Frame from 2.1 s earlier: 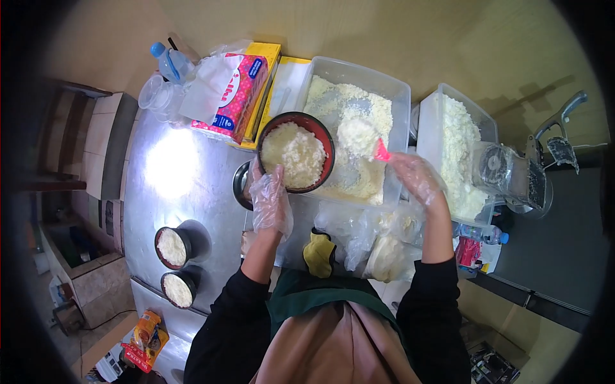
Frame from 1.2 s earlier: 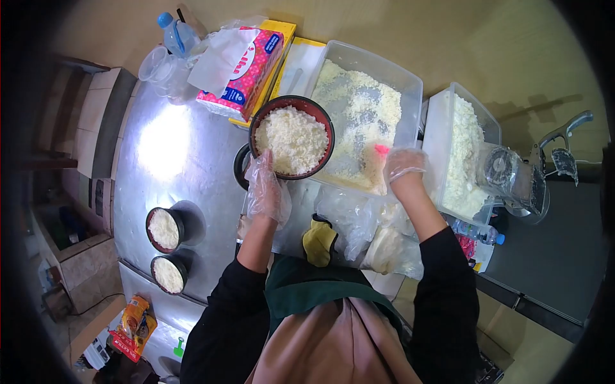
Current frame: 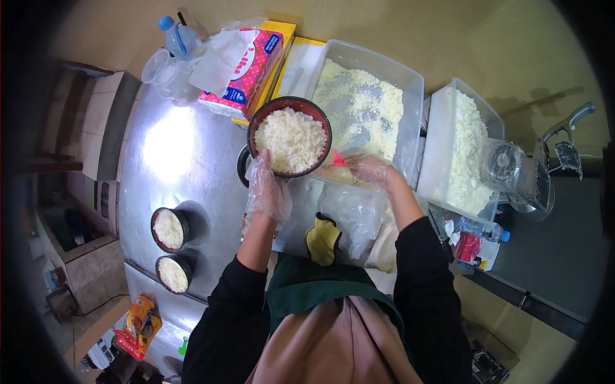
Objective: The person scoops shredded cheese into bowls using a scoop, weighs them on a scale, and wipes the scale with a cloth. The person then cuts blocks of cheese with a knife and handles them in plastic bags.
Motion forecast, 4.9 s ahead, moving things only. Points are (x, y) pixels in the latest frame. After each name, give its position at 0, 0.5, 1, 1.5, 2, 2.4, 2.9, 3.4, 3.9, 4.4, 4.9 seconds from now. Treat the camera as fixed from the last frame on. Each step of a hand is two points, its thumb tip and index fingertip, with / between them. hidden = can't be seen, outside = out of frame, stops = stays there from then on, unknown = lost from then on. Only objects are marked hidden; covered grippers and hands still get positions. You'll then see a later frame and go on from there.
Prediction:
black and red bowl of shredded cheese: (289, 137) (331, 131) (347, 131) (342, 147) (325, 167) (297, 197) (203, 258) (201, 265) stops
pink plastic scoop: (337, 159) (391, 121) (390, 121) (357, 132) (353, 162) (335, 168) (342, 155) (379, 128) (363, 151) stops
left hand: (263, 151)/(272, 144) (304, 141)/(299, 134) (308, 140)/(317, 135) (299, 152)/(306, 151) (282, 179)/(301, 172) (256, 213)/(272, 196) (198, 277)/(202, 258) (197, 283)/(200, 272) (257, 264)/(245, 260) (391, 263)/(390, 247) (399, 265)/(398, 249)
right hand: (344, 170)/(339, 166) (409, 146)/(408, 132) (410, 176)/(413, 129) (401, 170)/(385, 135) (395, 201)/(382, 171) (369, 204)/(359, 176) (363, 201)/(351, 173) (392, 153)/(389, 133) (424, 194)/(421, 178) (454, 262)/(453, 258) (417, 260)/(414, 253)

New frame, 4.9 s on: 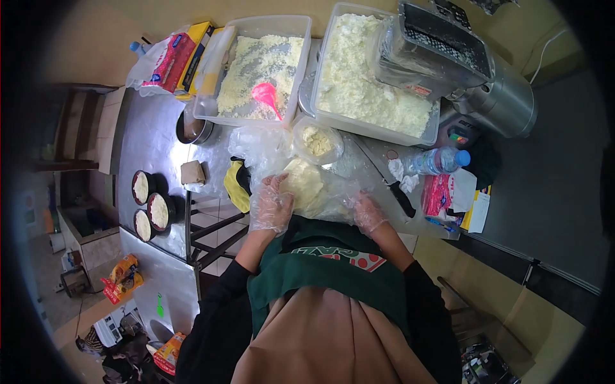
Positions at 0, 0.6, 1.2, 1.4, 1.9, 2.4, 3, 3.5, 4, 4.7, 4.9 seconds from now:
cheese block in clear plastic bag: (306, 187) (305, 185) (307, 187) (308, 189) (313, 194) (313, 190) (322, 208) (332, 207) (343, 203) (349, 191) (336, 182)
small crumbly cheese chunk: hidden hidden hidden hidden hidden hidden hidden hidden hidden (339, 159) (323, 151)
left hand: (289, 194)/(284, 175) (297, 187)/(291, 179) (303, 194)/(289, 181) (303, 195)/(289, 181) (304, 205)/(305, 171) (306, 193)/(304, 185) (313, 218)/(320, 197) (302, 215)/(320, 179) (324, 207)/(340, 205) (321, 192)/(342, 196) (315, 188)/(338, 184)
right hand: (353, 208)/(350, 200) (345, 195)/(346, 193) (352, 215)/(353, 207) (353, 211)/(354, 205) (346, 194)/(334, 190) (362, 206)/(375, 179) (320, 206)/(326, 193) (354, 202)/(371, 200) (332, 152)/(332, 133) (313, 132)/(342, 139) (308, 126)/(320, 136)

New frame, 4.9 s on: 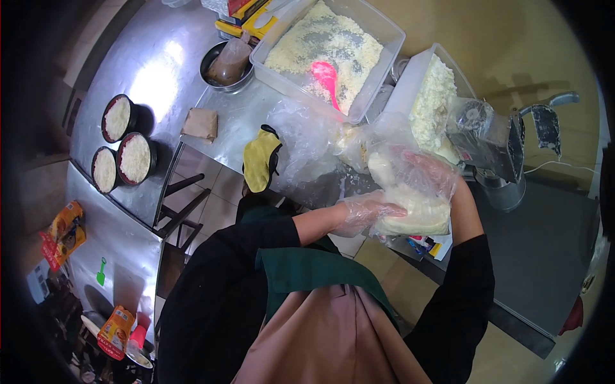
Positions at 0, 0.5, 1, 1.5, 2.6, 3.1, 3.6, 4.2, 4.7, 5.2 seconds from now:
cheese block in clear plastic bag: (413, 210) (415, 212) (420, 209) (420, 205) (423, 208) (408, 233) (392, 238) (350, 198) (352, 194) (358, 200)
small crumbly cheese chunk: (382, 168) (379, 164) (386, 169) (377, 158) (368, 154) stops
left hand: (404, 212)/(406, 210) (407, 211)/(410, 213) (410, 204)/(417, 211) (409, 201)/(417, 212) (409, 211)/(413, 214) (402, 239)/(399, 240) (389, 241)/(382, 244) (338, 202)/(345, 193) (344, 187)/(345, 169) (361, 175)/(363, 152)
right hand: (407, 153)/(395, 158) (413, 156)/(409, 164) (417, 160)/(412, 159) (413, 145)/(410, 148) (416, 148)/(412, 150) (426, 182)/(422, 177) (433, 217)/(424, 203) (397, 214)/(409, 207) (364, 161)/(377, 164) (370, 160)/(379, 152)

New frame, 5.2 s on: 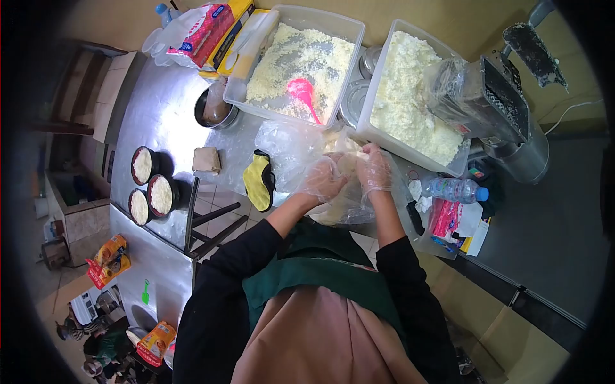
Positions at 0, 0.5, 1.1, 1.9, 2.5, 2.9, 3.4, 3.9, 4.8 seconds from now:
cheese block in clear plastic bag: (330, 205) (330, 205) (330, 205) (335, 203) (363, 213) (366, 215) (363, 217) (365, 210) (376, 215)
small crumbly cheese chunk: (355, 151) (374, 158) hidden hidden hidden hidden hidden hidden hidden
long black-handled knife: (410, 206) (410, 206) (410, 206) (406, 193) (404, 234) (362, 216) (358, 216) (365, 214) (385, 214)
left hand: (345, 178)/(343, 154) (329, 184)/(326, 157) (293, 209)/(290, 181) (313, 209)/(343, 189) (349, 229)/(356, 196) (350, 233)/(358, 197) (346, 227)/(356, 198) (356, 226)/(358, 212) (364, 236)/(367, 203)
right hand: (356, 160)/(366, 151) (384, 164)/(381, 155) (508, 98)/(511, 96) (420, 222)/(425, 210) (393, 267)/(402, 263) (353, 251)/(361, 252) (356, 251)/(365, 249) (380, 247)/(386, 243) (387, 254)/(397, 248)

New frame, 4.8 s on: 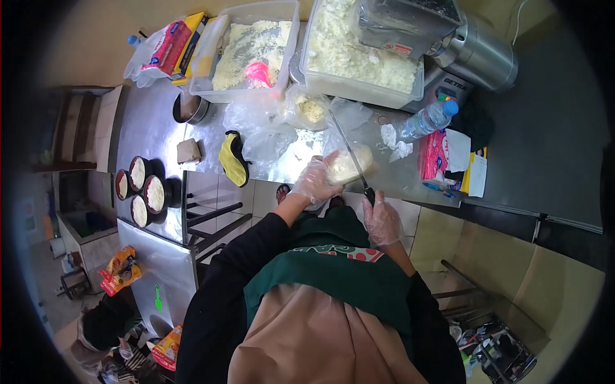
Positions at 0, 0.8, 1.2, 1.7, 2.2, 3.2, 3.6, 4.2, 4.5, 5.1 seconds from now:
long black-handled knife: (353, 157) (352, 160) (356, 171) (352, 167) (349, 165) (345, 165) (342, 171) (348, 163) stops
left hand: (339, 187)/(334, 153) (333, 178)/(331, 145) (365, 131)/(367, 120) (361, 120)/(356, 120) (360, 118)/(357, 118) (361, 122)/(358, 120) (360, 125)/(359, 122) (356, 124)/(357, 119) (355, 124)/(359, 117) (365, 128)/(367, 117)
right hand: (365, 200)/(377, 193) (360, 198)/(372, 192) (362, 203)/(372, 199) (362, 201)/(370, 199) (357, 200)/(367, 197) (349, 199)/(359, 200) (347, 201)/(357, 200) (352, 197)/(361, 197) stops

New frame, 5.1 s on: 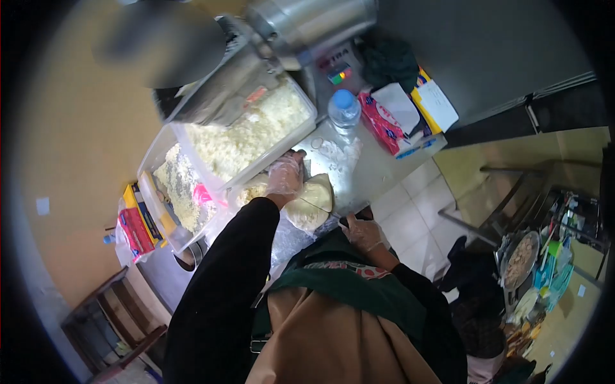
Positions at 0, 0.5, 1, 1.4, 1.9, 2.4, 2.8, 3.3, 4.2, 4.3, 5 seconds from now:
cheese block in clear plastic bag: (311, 203) (305, 205) (309, 199) (315, 202) (313, 203) (312, 226) (330, 233) (350, 272) (406, 327) (408, 320) (403, 288)
long black-handled knife: (320, 209) (326, 187) (352, 153) (339, 152) (332, 138) (332, 138) (332, 138) (332, 138) (332, 138) (332, 138) hidden
left hand: (304, 170)/(299, 158) (300, 231)/(271, 215) (312, 215)/(277, 206) (317, 223)/(290, 211) (313, 227)/(288, 216) (299, 247)/(301, 238) (308, 251)/(320, 232) (314, 290)/(339, 262) (383, 363)/(410, 320) (390, 344)/(409, 313) (375, 315)/(391, 281)
right hand: (342, 228)/(352, 220) (337, 231)/(343, 231) (368, 201)/(376, 189) (350, 192)/(350, 173) (308, 188)/(312, 180) (338, 243)/(310, 206) (352, 259)/(346, 223) (359, 312)/(395, 300) (401, 353)/(438, 347) (404, 353)/(440, 344) (421, 325)/(437, 296)

